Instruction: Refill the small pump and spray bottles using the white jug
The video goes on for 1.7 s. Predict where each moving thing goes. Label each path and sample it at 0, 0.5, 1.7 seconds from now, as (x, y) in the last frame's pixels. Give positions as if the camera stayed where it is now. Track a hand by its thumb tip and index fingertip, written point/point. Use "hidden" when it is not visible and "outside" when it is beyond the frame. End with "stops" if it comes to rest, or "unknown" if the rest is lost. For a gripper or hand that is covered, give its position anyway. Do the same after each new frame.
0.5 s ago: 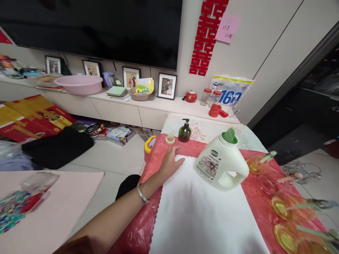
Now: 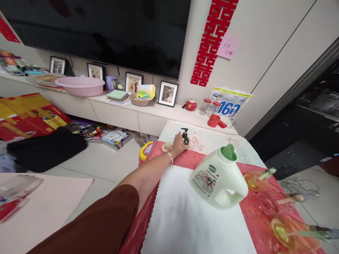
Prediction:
small dark green pump bottle: (184, 139) (177, 177) (174, 221)
left hand: (188, 147)/(183, 133) (181, 190)/(178, 166) (184, 245)/(177, 201)

